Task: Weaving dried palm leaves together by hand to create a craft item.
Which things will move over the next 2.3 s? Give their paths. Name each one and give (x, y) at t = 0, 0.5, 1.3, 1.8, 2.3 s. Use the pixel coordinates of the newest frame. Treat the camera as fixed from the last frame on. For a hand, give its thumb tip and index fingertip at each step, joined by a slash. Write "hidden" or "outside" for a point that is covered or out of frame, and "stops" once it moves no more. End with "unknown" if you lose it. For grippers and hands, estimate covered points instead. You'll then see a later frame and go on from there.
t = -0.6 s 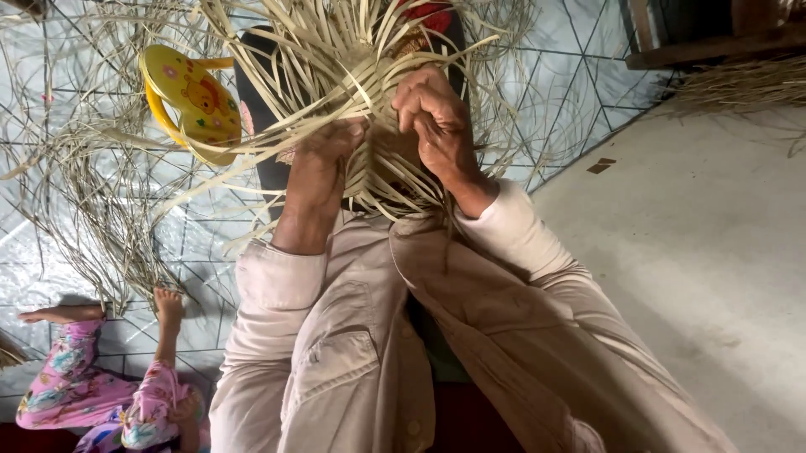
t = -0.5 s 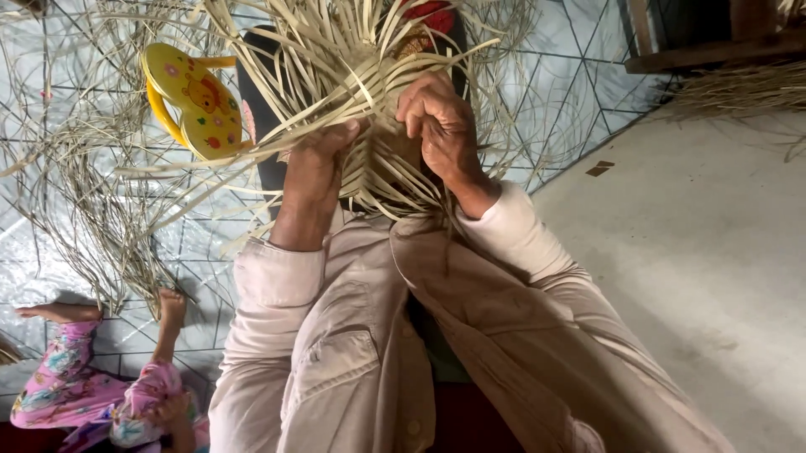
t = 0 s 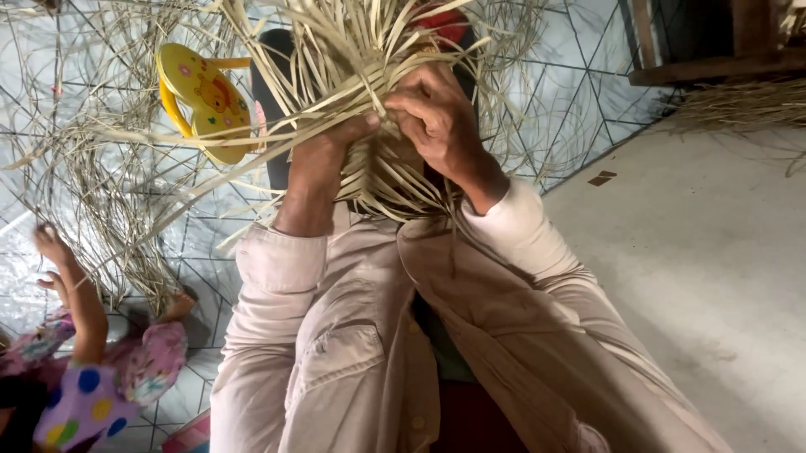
left hand: (372, 125)/(367, 113) (374, 128)/(381, 123) (390, 121)/(380, 96) (258, 222)/(314, 192) (356, 140)/(357, 133)
right hand: (395, 105)/(388, 103) (392, 118)/(413, 118) (356, 270)/(334, 256) (393, 100)/(383, 103) (381, 116)/(376, 113)

